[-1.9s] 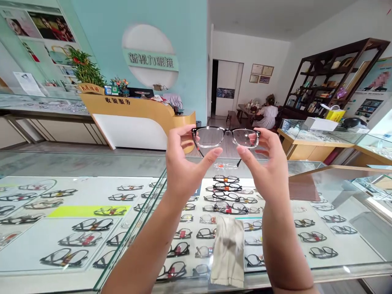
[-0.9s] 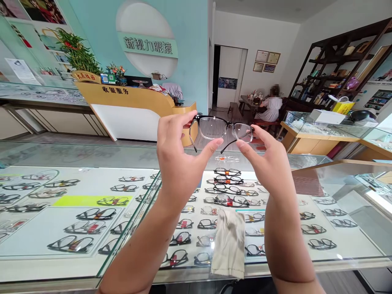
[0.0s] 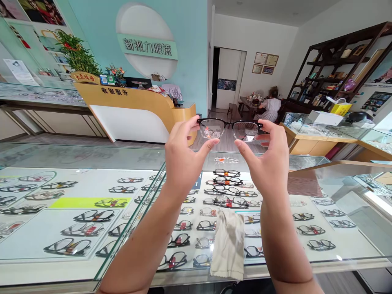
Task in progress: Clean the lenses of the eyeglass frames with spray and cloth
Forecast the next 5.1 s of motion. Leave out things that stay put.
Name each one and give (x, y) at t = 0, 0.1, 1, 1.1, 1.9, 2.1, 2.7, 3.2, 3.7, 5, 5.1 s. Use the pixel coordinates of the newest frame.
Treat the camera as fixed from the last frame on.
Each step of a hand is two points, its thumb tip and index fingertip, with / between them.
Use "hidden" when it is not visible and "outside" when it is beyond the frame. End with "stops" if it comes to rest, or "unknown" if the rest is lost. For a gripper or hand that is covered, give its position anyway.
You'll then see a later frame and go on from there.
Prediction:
black half-rim eyeglasses: (229, 128) (229, 128) (226, 128) (227, 128) (225, 127) (227, 125) (227, 127) (225, 127) (222, 129) (229, 147) (229, 147)
left hand: (221, 138)/(203, 118) (220, 138)/(202, 118) (215, 137)/(200, 119) (215, 137)/(202, 120) (219, 138)/(195, 113) (219, 136)/(197, 111) (219, 137)/(200, 114) (219, 137)/(198, 115) (217, 135)/(194, 112) (222, 154)/(220, 125) (223, 155)/(220, 125)
right hand: (238, 140)/(256, 119) (237, 140)/(255, 120) (234, 140)/(249, 126) (236, 139)/(252, 123) (235, 139)/(246, 122) (237, 136)/(255, 113) (237, 138)/(253, 115) (234, 139)/(250, 119) (253, 128)/(245, 125) (234, 150)/(231, 156) (234, 151)/(231, 157)

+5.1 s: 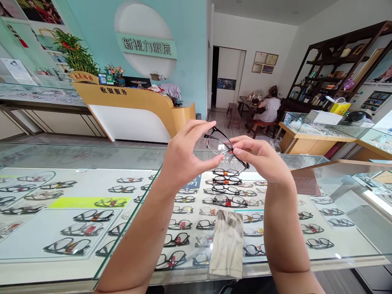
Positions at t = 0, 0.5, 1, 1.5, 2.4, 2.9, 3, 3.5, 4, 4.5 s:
black half-rim eyeglasses: (227, 147) (226, 148) (224, 135) (222, 135) (234, 161) (228, 163) (228, 163) (227, 166) stops
left hand: (221, 155)/(218, 125) (226, 156)/(217, 121) (225, 143)/(226, 147) (223, 138)/(220, 142) (228, 162)/(227, 164) (225, 162)/(225, 163) (226, 163)/(225, 164) (226, 159)/(226, 159) (227, 157)/(226, 157) (226, 161)/(222, 163)
right hand: (232, 150)/(229, 156) (230, 150)/(227, 155) (227, 140)/(226, 142) (223, 145)/(219, 145) (260, 159)/(265, 170) (262, 156)/(263, 169) (262, 155)/(263, 168) (261, 155)/(261, 169) (260, 155)/(261, 169) (260, 151)/(261, 167)

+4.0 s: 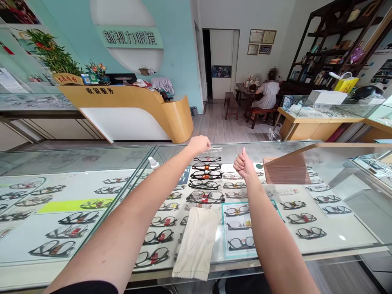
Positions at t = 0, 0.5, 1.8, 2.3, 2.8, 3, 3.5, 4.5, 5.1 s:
clear-framed eyeglasses: (210, 149) (194, 155) (186, 170) (189, 171) (191, 168) (174, 164) (182, 170) (193, 171) (191, 170)
small white spray bottle: (154, 164) (154, 164) (154, 164) (154, 164) (154, 164) (154, 164) (154, 164) (158, 168) (159, 180)
left hand: (210, 150)/(209, 150) (192, 157)/(192, 159) (181, 174)/(183, 176) (181, 174)/(183, 177) (182, 173)/(185, 175) (172, 168)/(175, 170) (179, 173)/(182, 174) (165, 168)/(162, 164) (152, 162)/(165, 186)
right hand: (243, 146)/(245, 160) (236, 141)/(241, 159) (189, 176)/(196, 178) (208, 163)/(213, 164) (198, 172)/(200, 173) (200, 169)/(205, 173) (184, 183)/(187, 172) (186, 181)/(184, 176) (187, 178)/(184, 179)

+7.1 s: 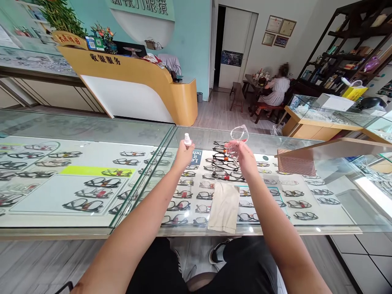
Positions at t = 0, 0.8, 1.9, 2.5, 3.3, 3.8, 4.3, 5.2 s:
clear-framed eyeglasses: (237, 142) (243, 136) (241, 139) (231, 144) (243, 141) (234, 143) (221, 149) (215, 161)
cream cleaning cloth: (224, 207) (227, 209) (206, 151) (212, 159) (219, 155) (211, 149) (209, 149) (212, 151)
left hand: (195, 145)/(192, 143) (238, 194)/(230, 196) (205, 143)/(206, 143) (211, 149)/(219, 148) (211, 147)/(216, 146) (202, 140)/(211, 138) (212, 149)/(211, 143) (214, 147)/(201, 147)
right hand: (239, 142)/(229, 144) (248, 138)/(236, 140) (244, 141)/(234, 142) (237, 143)/(227, 147) (249, 139)/(238, 142) (238, 145)/(228, 150) (222, 154)/(212, 161) (215, 159)/(209, 166)

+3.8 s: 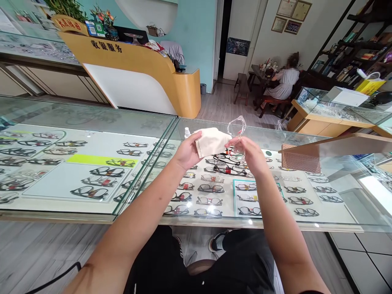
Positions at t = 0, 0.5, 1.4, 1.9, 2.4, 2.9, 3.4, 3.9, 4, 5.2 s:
clear-framed eyeglasses: (237, 136) (223, 141) (216, 154) (217, 154) (218, 154) (219, 153) (220, 153) (219, 153) (219, 153) (219, 157)
left hand: (203, 131)/(213, 130) (214, 142)/(212, 135) (215, 140)/(202, 139) (214, 137)/(206, 137) (217, 147)/(218, 147) (222, 147)/(219, 145) (217, 148)/(218, 145) (212, 139)/(213, 147) (215, 148)/(218, 145) (219, 142)/(216, 147)
right hand: (241, 138)/(230, 143) (224, 147)/(213, 154) (216, 152)/(210, 159) (216, 152)/(216, 163) (222, 152)/(211, 161) (221, 153)/(212, 165) (224, 151)/(217, 162) (222, 152)/(216, 165) (224, 151)/(218, 163) (219, 154)/(214, 163)

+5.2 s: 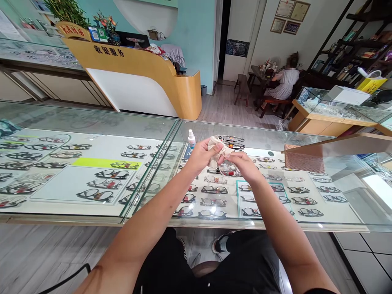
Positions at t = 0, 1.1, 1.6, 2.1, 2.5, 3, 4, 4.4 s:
clear-framed eyeglasses: (224, 158) (224, 159) (224, 158) (225, 159) (224, 155) (225, 156) (239, 140) (234, 141)
cream cleaning cloth: (217, 151) (216, 150) (218, 150) (219, 148) (218, 147) (220, 149) (222, 153) (229, 163)
left hand: (224, 144)/(221, 149) (220, 140)/(219, 149) (219, 139)/(218, 149) (222, 141)/(219, 149) (225, 146)/(222, 147) (226, 147)/(223, 146) (217, 135)/(222, 145) (230, 149)/(230, 159)
right hand: (224, 155)/(219, 164) (222, 156)/(217, 164) (224, 155)/(218, 163) (223, 156)/(217, 163) (223, 156)/(216, 164) (226, 155)/(220, 164) (243, 141)/(233, 146) (236, 144)/(225, 148)

